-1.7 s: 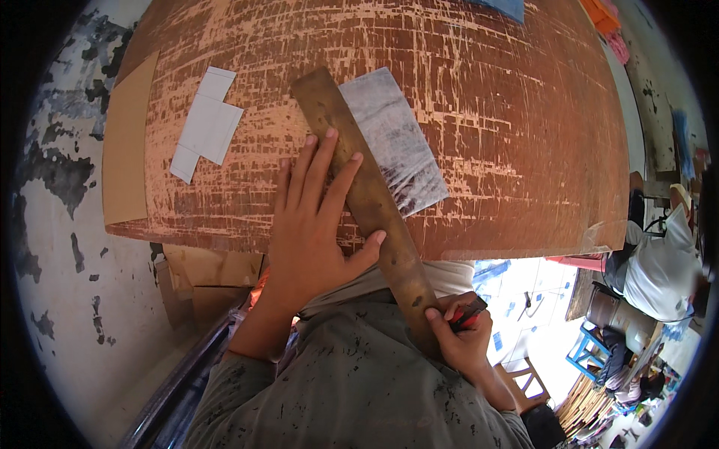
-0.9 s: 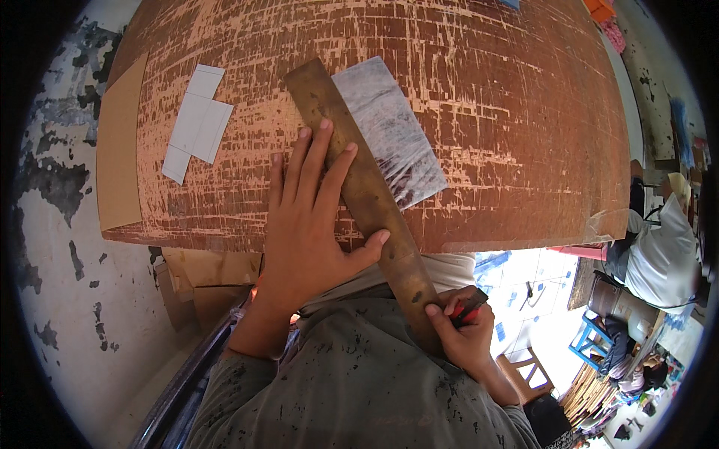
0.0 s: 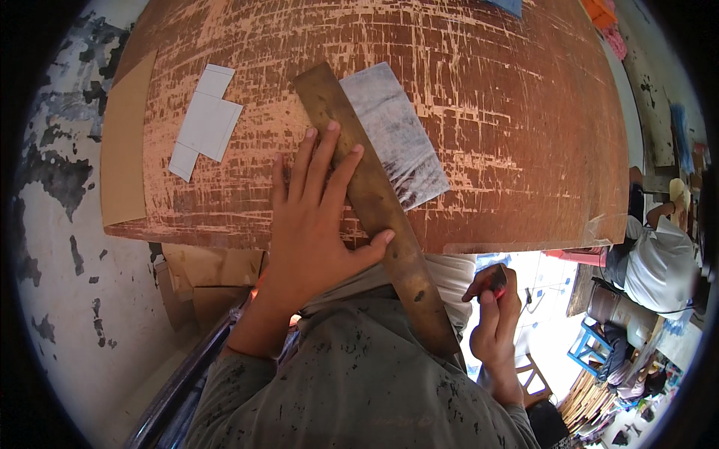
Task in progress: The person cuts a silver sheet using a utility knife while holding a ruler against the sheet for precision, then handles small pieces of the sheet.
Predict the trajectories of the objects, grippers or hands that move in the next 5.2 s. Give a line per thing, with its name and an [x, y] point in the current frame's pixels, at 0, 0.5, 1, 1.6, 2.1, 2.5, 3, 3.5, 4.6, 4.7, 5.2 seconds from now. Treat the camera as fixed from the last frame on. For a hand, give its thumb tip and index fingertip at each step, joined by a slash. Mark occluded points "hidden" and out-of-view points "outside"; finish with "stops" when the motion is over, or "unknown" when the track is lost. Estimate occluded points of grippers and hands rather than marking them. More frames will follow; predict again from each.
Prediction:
long brass-coloured metal ruler: [377, 207] [380, 205] [380, 206] [379, 207] [377, 205] [378, 210] [381, 208] [384, 208] [380, 215] [380, 215] [580, 162]
red utility knife: [497, 285] [417, 211] [411, 212] [419, 209] [409, 210] [432, 245] [409, 208] [412, 209] [462, 283] [470, 280] [600, 217]
right hand: [480, 290]/[478, 276] [417, 233]/[424, 190] [411, 238]/[422, 191] [419, 233]/[430, 184] [413, 240]/[420, 187] [430, 267]/[436, 216] [407, 228]/[416, 178] [410, 235]/[419, 183] [430, 293]/[447, 289] [433, 291]/[449, 289] [582, 214]/[589, 219]

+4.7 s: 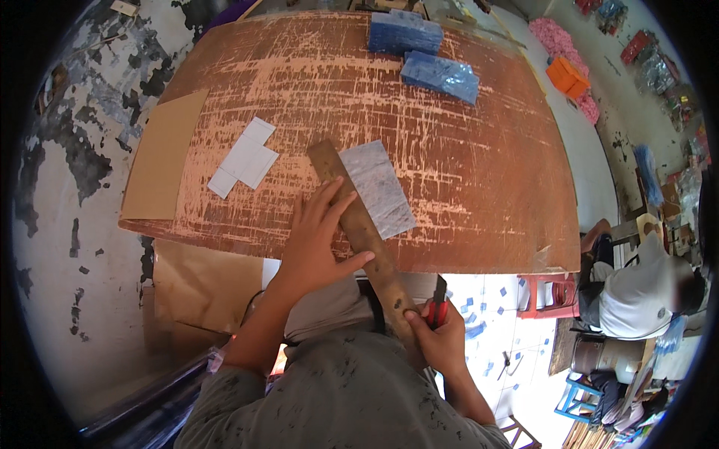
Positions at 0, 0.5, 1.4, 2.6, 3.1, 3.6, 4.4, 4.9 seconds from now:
long brass-coloured metal ruler: [367, 247] [523, 207] [511, 97] stops
silvery translucent plastic sheet: [375, 190] [378, 195] [371, 27] outside outside [417, 1] [413, 0] [408, 4]
red utility knife: [438, 306] [548, 249] [557, 127] [538, 25] [535, 26] [534, 24] [532, 24] [525, 20]
left hand: [366, 253]/[349, 193] [363, 218]/[351, 157] [336, 13]/outside outside outside outside outside outside
right hand: [407, 315]/[421, 315] [531, 249]/[539, 253] [531, 109]/[535, 115] [500, 6]/[525, 13] [498, 5]/[521, 12] [497, 8]/[518, 11] [495, 8]/[517, 13] [491, 7]/[510, 12]

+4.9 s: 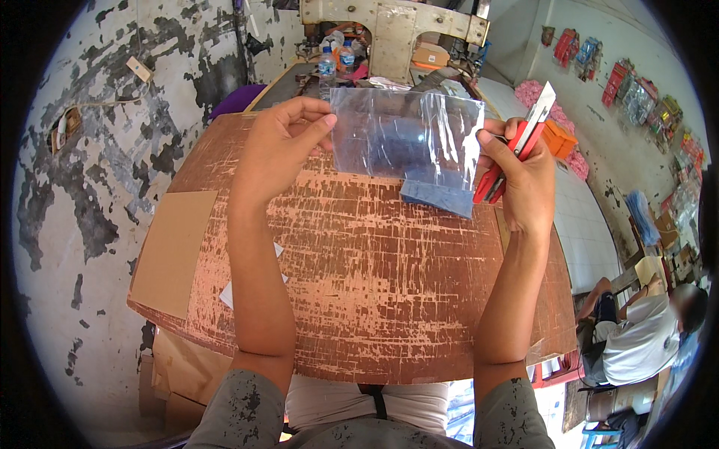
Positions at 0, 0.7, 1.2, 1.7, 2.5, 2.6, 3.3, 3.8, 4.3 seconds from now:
silvery translucent plastic sheet: [407, 135] [397, 150] [394, 154] [399, 143] [398, 142] [396, 142] [388, 142] stops
left hand: [334, 120]/[333, 115] [331, 115]/[322, 115] [330, 116]/[322, 116] [334, 117]/[326, 119] [334, 111]/[329, 109] [329, 108]/[323, 107] [323, 105]/[318, 102] stops
right hand: [486, 134]/[504, 136] [472, 136]/[487, 151] [479, 132]/[488, 149] [479, 137]/[504, 140] [494, 131]/[506, 139] [491, 131]/[505, 137] [482, 135]/[500, 136] [479, 134]/[496, 137] [479, 133]/[494, 135]

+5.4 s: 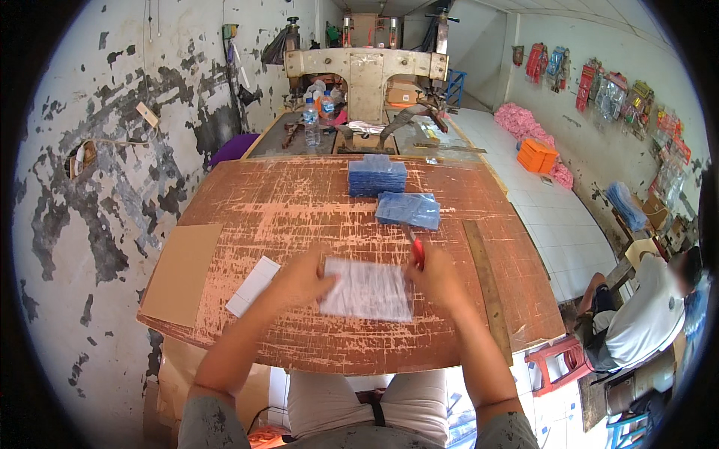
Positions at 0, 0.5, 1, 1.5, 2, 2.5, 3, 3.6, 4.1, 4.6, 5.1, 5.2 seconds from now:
silvery translucent plastic sheet: [366, 290] [370, 313] stops
red utility knife: [417, 248] [516, 270] [540, 314] [513, 323] [383, 339] [120, 304] [157, 284] [216, 287] [259, 299] [224, 305] [270, 312] [286, 314]
left hand: [334, 279]/[329, 254] [426, 412]/[431, 394] [449, 387]/[469, 394] [441, 389]/[466, 398] [373, 369]/[378, 360] [130, 334]/[157, 303] [169, 314]/[190, 306] [221, 315]/[235, 311] [260, 325]/[266, 323] [229, 326]/[237, 325] [266, 335]/[276, 334] [286, 336]/[292, 338]
right hand: [411, 264]/[416, 259] [534, 246]/[520, 251] [573, 297]/[549, 300] [519, 313]/[504, 316] [395, 345]/[385, 308] [263, 409]/[255, 422] [256, 393]/[239, 400] [267, 385]/[245, 399] [256, 392]/[240, 407] [261, 429]/[254, 434] [493, 408]/outside [492, 403]/outside

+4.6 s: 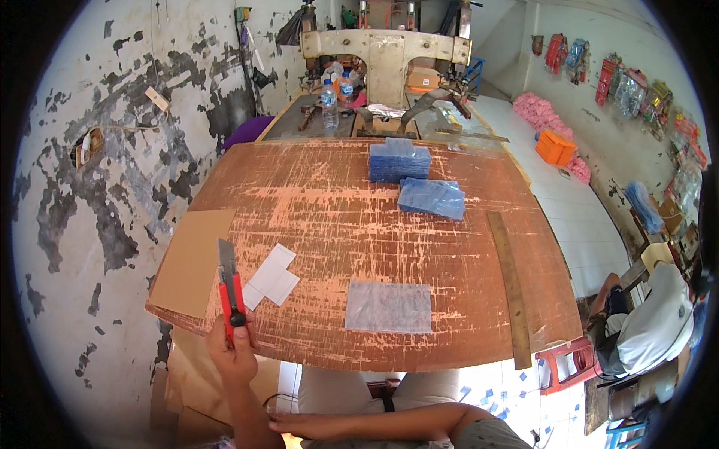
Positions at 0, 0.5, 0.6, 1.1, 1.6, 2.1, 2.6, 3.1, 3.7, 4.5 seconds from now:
red utility knife: [233, 297] [282, 304] [299, 306] [311, 312] [312, 314] [313, 315] [313, 318] [318, 316] [318, 317] [324, 322]
left hand: [237, 320]/[247, 318] [277, 329]/[288, 328] [299, 330]/[305, 331] [315, 332]/[313, 334] [314, 335]/[315, 336] [314, 336]/[314, 336] [314, 339]/[312, 338] [319, 338]/[317, 336] stops
right hand: [270, 424]/[262, 427] [522, 423]/outside [518, 415]/outside [523, 410]/outside [525, 380]/[432, 442] [500, 386]/outside [497, 401]/[412, 441] [557, 438]/outside [554, 436]/outside [435, 353]/[426, 344]

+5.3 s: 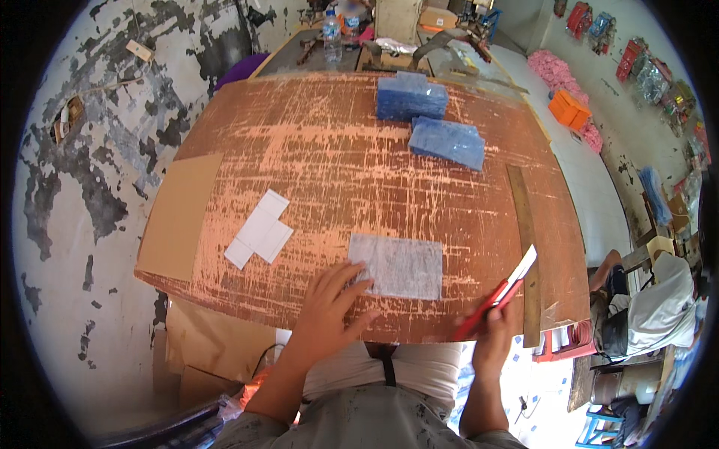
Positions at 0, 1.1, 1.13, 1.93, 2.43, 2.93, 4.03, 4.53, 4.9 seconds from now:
silvery translucent plastic sheet: [395, 266] [389, 271] [388, 271] [369, 290] stops
red utility knife: [497, 297] [499, 304] [499, 302] [455, 330] [421, 324] [418, 322] [426, 327] [431, 330] [438, 334]
left hand: [375, 318]/[369, 286] [378, 285]/[384, 244] [380, 286]/[388, 242] [367, 318]/[383, 296] [385, 328]/[382, 284] [386, 328]/[383, 285] [391, 331]/[383, 277] stops
right hand: [489, 309]/[483, 298] [480, 318]/[487, 312] [480, 316]/[485, 310] [453, 342]/[453, 324] [433, 341]/[416, 310] [430, 341]/[411, 306] [433, 336]/[439, 333] [438, 340]/[442, 334] [444, 343]/[449, 338]

